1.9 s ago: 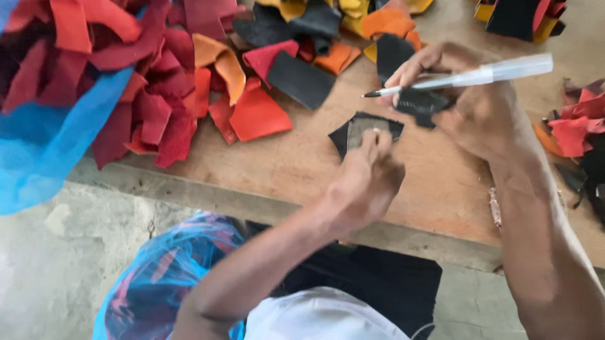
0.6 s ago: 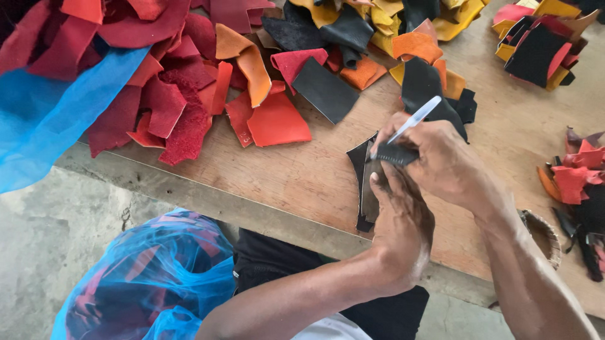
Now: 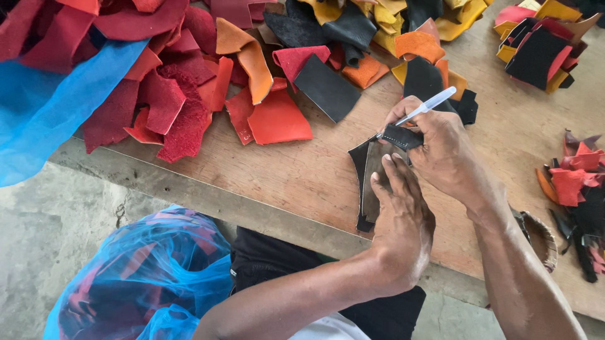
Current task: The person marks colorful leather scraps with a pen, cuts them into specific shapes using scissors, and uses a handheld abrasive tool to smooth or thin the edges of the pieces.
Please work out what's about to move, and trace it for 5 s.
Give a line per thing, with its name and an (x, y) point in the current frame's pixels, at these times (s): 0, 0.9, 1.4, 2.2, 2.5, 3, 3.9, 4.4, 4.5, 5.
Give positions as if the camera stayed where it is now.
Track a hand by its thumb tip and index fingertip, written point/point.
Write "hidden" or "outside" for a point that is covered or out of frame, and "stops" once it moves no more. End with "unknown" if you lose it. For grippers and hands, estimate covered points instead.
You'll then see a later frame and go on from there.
white ballpoint pen: (418, 111) (395, 166) (401, 146) (433, 112) (436, 115) (429, 116) (432, 117) (451, 126) (457, 131) (443, 123)
flat grey rectangular template: (374, 183) (378, 174) (375, 185) (391, 179) (391, 181) (390, 180) (389, 180) (384, 187) stops
black leather piece: (363, 175) (364, 172) (364, 175) (369, 170) (368, 172) (367, 170) (366, 170) (363, 162) stops
left hand: (412, 225)/(405, 176) (413, 255)/(416, 217) (413, 237)/(406, 200) (398, 219)/(402, 176) (397, 219)/(401, 176) (397, 218)/(401, 175) (394, 219)/(399, 175) (382, 215)/(394, 175) stops
right hand: (397, 139)/(391, 127) (400, 201)/(375, 186) (404, 182)/(382, 173) (404, 138)/(400, 128) (406, 141)/(403, 131) (412, 144)/(400, 133) (411, 142)/(402, 134) (425, 147)/(415, 140) (428, 151)/(422, 145) (419, 142)/(415, 134)

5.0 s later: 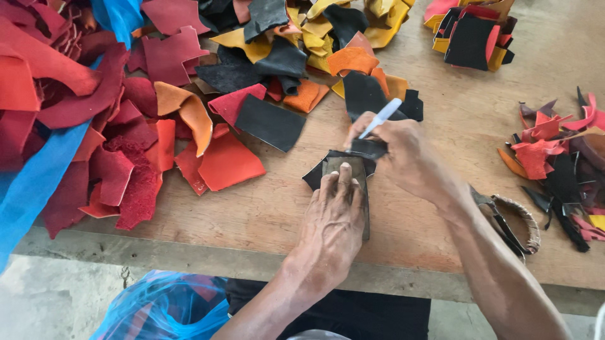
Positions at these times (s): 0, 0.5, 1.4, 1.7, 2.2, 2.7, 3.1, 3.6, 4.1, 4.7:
white ballpoint pen: (375, 123) (384, 124) (426, 142) (421, 143) (402, 213) (400, 219) (403, 219) (388, 219) (391, 211) (501, 132)
flat grey rectangular template: (347, 196) (348, 196) (362, 198) (358, 196) (352, 188) (353, 189) (352, 189) (352, 189) (353, 190) (366, 191)
black leather piece: (320, 177) (321, 176) (348, 186) (345, 185) (343, 186) (342, 186) (342, 186) (341, 187) (342, 188) (354, 184)
left hand: (349, 220)/(354, 181) (346, 221)/(353, 183) (359, 217)/(362, 183) (353, 214)/(357, 179) (344, 222)/(361, 174) (344, 223)/(359, 173) (344, 224)/(359, 174) (345, 224)/(359, 174) (345, 223)/(361, 174) (353, 220)/(371, 174)
right hand: (360, 147)/(352, 141) (370, 148)/(355, 146) (394, 161)/(388, 157) (392, 165)/(388, 157) (381, 233)/(365, 220) (375, 235)/(364, 222) (379, 240)/(365, 224) (360, 238)/(352, 221) (365, 238)/(360, 217) (491, 155)/(497, 140)

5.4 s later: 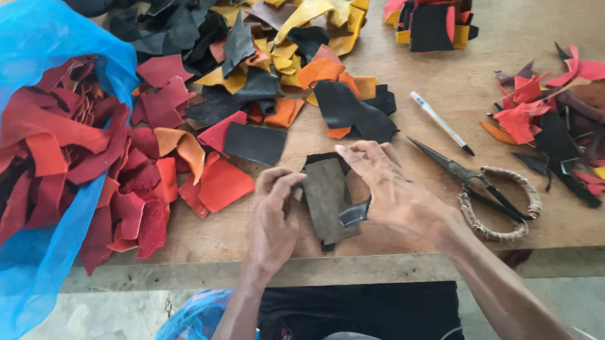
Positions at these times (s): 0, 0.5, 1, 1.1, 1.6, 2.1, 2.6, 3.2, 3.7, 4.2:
flat grey rectangular template: (329, 200) (337, 202) (376, 187) (380, 185) (392, 167) stops
black leather piece: (318, 189) (311, 196) (302, 193) (301, 195) (331, 211) (332, 230) (323, 218) (325, 228) stops
scissors with wrapped handles: (473, 182) (473, 182) (473, 182) (473, 182) (502, 165) (502, 190) (522, 223) (430, 278) (417, 291) (406, 326)
left hand: (300, 195)/(307, 173) (306, 195)/(297, 175) (283, 189)/(282, 172) (290, 188)/(281, 171) (324, 228)/(312, 186) (330, 247)/(313, 195) (324, 244)/(300, 191) (335, 253)/(301, 193) (340, 251)/(319, 198) (337, 251)/(316, 196)
right hand: (350, 216)/(344, 153) (350, 205)/(348, 159) (401, 170)/(397, 148) (413, 170)/(404, 149) (545, 188)/(541, 158) (520, 204)/(526, 194) (529, 234)/(527, 213) (431, 273)/(425, 267) (405, 289)/(413, 289) (400, 316)/(404, 322)

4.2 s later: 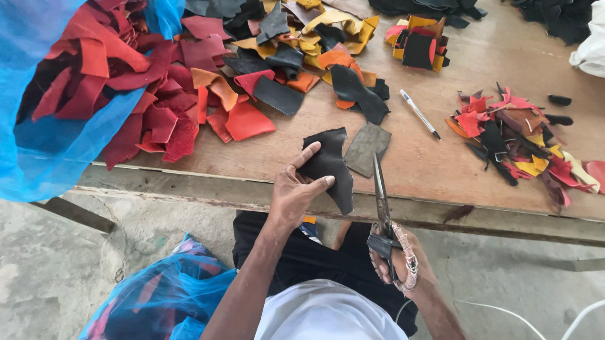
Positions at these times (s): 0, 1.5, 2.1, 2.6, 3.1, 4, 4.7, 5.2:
black leather piece: (329, 165) (343, 204) (345, 203) (346, 203) (341, 197) (359, 188) (355, 169) (343, 157)
scissors with wrapped handles: (385, 222) (378, 224) (381, 218) (380, 219) (386, 217) (451, 179) (435, 182) (391, 225)
left hand: (334, 181)/(320, 145) (339, 226)/(341, 181) (341, 226)/(342, 180) (342, 227)/(344, 180) (335, 216)/(341, 173) (329, 217)/(332, 191) (364, 196)/(358, 173) (365, 173)/(361, 157)
right hand: (374, 235)/(376, 243) (365, 242)/(369, 244) (373, 244)/(371, 240) (372, 239)/(373, 241) (387, 228)/(378, 233) (414, 195)/(423, 192) (393, 201)/(402, 196) (382, 248)/(380, 246)

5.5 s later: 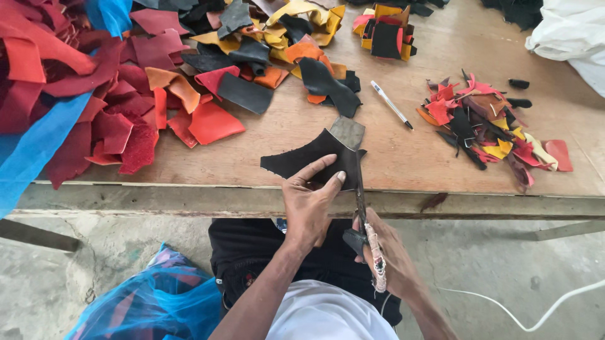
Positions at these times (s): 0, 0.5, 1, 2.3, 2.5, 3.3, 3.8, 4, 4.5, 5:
black leather piece: (319, 160) (321, 166) (322, 166) (320, 173) (320, 174) (317, 169) (327, 174) stops
scissors with wrapped handles: (363, 217) (365, 219) (365, 219) (364, 221) (366, 225) (369, 237) (363, 234) (362, 232) (364, 233) (366, 235)
left hand: (344, 175)/(336, 157) (347, 180)/(339, 161) (348, 180)/(340, 160) (344, 189)/(337, 169) (345, 190)/(339, 170) (338, 196)/(337, 182) (336, 206)/(337, 185) (340, 204)/(338, 180) (341, 207)/(340, 182) (343, 208)/(339, 177)
right hand: (361, 242)/(358, 229) (364, 246)/(359, 230) (366, 249)/(361, 240) (358, 242)/(360, 238) (359, 245)/(355, 239) (365, 264)/(367, 257) (361, 257)/(362, 251) (359, 255)/(357, 246) (364, 258)/(360, 245) (363, 261)/(361, 256)

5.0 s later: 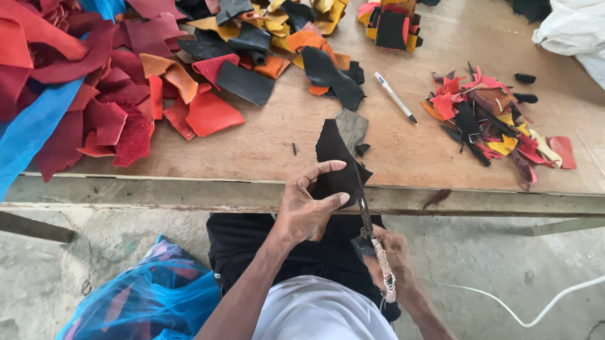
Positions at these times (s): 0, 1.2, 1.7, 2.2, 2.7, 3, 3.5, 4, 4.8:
flat grey rectangular template: (351, 130) (351, 130) (351, 130) (351, 130) (351, 130) (351, 130) (351, 130) (351, 130) (352, 117)
black leather piece: (336, 167) (355, 186) (344, 208) (321, 229) (313, 209) (316, 201) (298, 164) (279, 137) (268, 141)
scissors with wrapped handles: (369, 227) (377, 227) (394, 231) (385, 251) (380, 245) (375, 230) (420, 179) (426, 156) (421, 130)
left hand: (348, 199)/(344, 167) (357, 218)/(360, 187) (327, 243)/(344, 218) (317, 248)/(329, 235) (320, 226)/(342, 212) (321, 218)/(344, 202) (295, 170)/(309, 168) (263, 136)/(275, 119) (271, 140)/(269, 116)
right hand: (365, 252)/(363, 247) (369, 245)/(365, 240) (391, 260)/(388, 248) (379, 277)/(388, 267) (387, 281)/(390, 261) (377, 265)/(381, 249) (422, 194)/(424, 197) (431, 175)/(438, 165) (353, 169)/(341, 144)

